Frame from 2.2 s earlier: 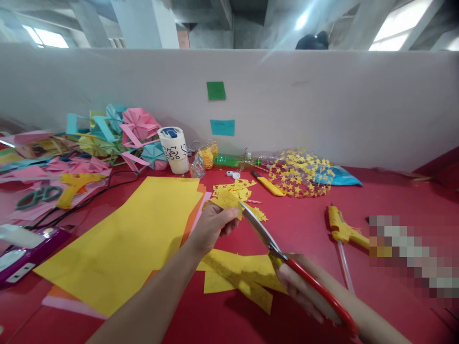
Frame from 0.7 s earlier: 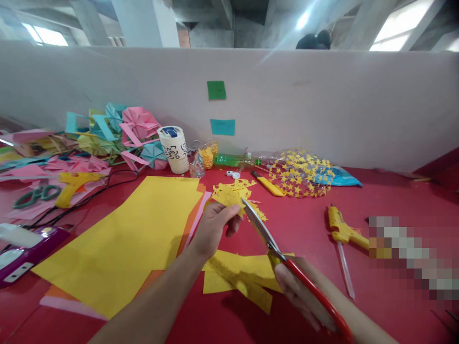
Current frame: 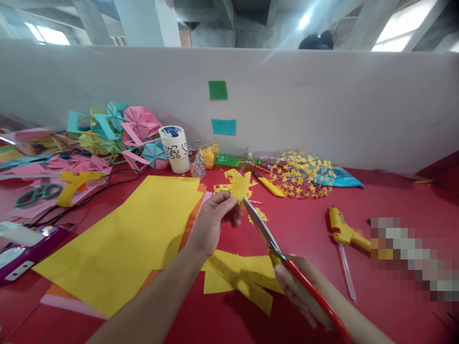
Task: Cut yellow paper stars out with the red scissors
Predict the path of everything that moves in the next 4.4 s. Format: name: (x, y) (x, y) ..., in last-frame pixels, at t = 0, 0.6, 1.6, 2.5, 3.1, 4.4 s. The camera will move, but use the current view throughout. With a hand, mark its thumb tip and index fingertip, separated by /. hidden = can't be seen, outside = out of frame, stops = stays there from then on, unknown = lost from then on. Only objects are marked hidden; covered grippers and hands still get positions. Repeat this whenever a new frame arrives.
yellow paper strip with star cutouts: (240, 185) (242, 190) (243, 199) (242, 191) stops
left hand: (237, 200)/(236, 207) (234, 201)/(234, 208) (235, 206)/(229, 214) (235, 205)/(229, 215) (242, 205)/(241, 218) (240, 205)/(234, 219)
right hand: (264, 277)/(287, 279) (267, 276)/(292, 287) (272, 271)/(297, 289) (272, 270)/(290, 289) (270, 269)/(283, 290) (267, 277)/(289, 286)

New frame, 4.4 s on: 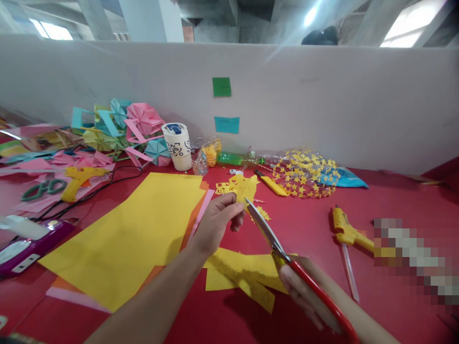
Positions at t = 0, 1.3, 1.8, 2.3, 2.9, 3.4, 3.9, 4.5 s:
yellow paper strip with star cutouts: (245, 189) (256, 199) (260, 204) (259, 206) (258, 209) (257, 209) (258, 202) (259, 201)
left hand: (243, 203)/(237, 217) (240, 198)/(243, 210) (242, 202)/(242, 213) (242, 203)/(240, 215) (240, 205)/(237, 214) (239, 204)/(238, 216) (243, 204)/(242, 221) (244, 204)/(244, 220)
right hand: (270, 275)/(292, 285) (273, 265)/(294, 283) (274, 268)/(294, 286) (276, 265)/(293, 287) (275, 265)/(296, 288) (276, 266)/(295, 288) (275, 266)/(286, 286) (271, 272)/(293, 287)

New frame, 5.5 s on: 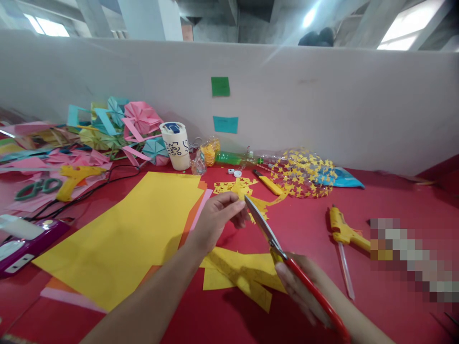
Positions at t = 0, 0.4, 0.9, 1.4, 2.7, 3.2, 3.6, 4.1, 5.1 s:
red-handled scissors: (280, 253) (282, 253) (283, 256) (284, 258) (279, 256) (279, 256) (279, 256) (306, 227) (319, 222)
yellow paper strip with star cutouts: (260, 204) (249, 212) (243, 217) (242, 217) (251, 210) (249, 209) (249, 215) (272, 224) (283, 221)
left hand: (244, 202)/(245, 212) (238, 198)/(239, 204) (238, 202)/(237, 208) (235, 205)/(233, 210) (244, 204)/(241, 215) (243, 204)/(242, 213) (243, 204)/(247, 211) (267, 219)/(270, 225) (271, 214)/(264, 221)
right hand: (268, 264)/(290, 280) (271, 263)/(294, 283) (273, 271)/(292, 288) (272, 274)/(296, 287) (275, 265)/(282, 287) (273, 263)/(288, 285) (265, 265)/(289, 288) (289, 238)/(293, 248) (299, 231)/(314, 248)

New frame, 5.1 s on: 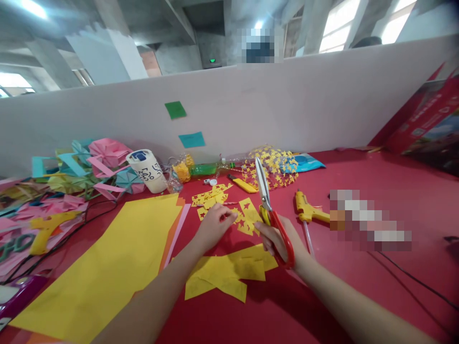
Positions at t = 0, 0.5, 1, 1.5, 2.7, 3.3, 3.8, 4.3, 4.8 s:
red-handled scissors: (268, 210) (255, 224) (252, 231) (248, 240) (244, 243) stops
yellow paper strip with star cutouts: (248, 217) (231, 222) (230, 227) (204, 213) (204, 219) (202, 221) (202, 221) (202, 214) (203, 214)
left hand: (236, 214)/(233, 222) (230, 225)/(228, 228) (231, 229)/(227, 234) (202, 209)/(202, 209) (204, 214)/(201, 217) (204, 214)/(201, 215) (203, 215)/(200, 217) (202, 213)/(197, 222) (202, 212)/(202, 221)
right hand: (253, 223)/(268, 234) (243, 237)/(255, 241) (238, 246)/(250, 252) (242, 259)/(257, 262) (236, 257)/(254, 266) (234, 255)/(257, 266) (234, 255)/(256, 265) (234, 256)/(255, 264) (234, 252)/(255, 266)

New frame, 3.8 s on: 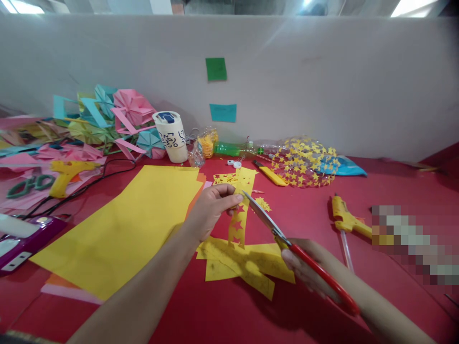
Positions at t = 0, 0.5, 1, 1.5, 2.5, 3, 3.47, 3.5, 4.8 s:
yellow paper strip with star cutouts: (241, 204) (244, 197) (245, 197) (248, 202) (250, 202) (240, 191) (252, 176) stops
left hand: (242, 198)/(238, 200) (243, 196)/(235, 204) (243, 195)/(242, 205) (246, 197)/(247, 203) (246, 198)/(247, 203) (239, 192)/(234, 200) (259, 209)/(263, 227) (264, 213)/(267, 231) (265, 227)/(263, 226)
right hand: (276, 252)/(296, 267) (275, 253)/(295, 266) (280, 250)/(296, 269) (281, 249)/(292, 271) (274, 249)/(294, 274) (272, 254)/(291, 270) (282, 240)/(288, 265) (282, 240)/(288, 266) (279, 252)/(286, 283)

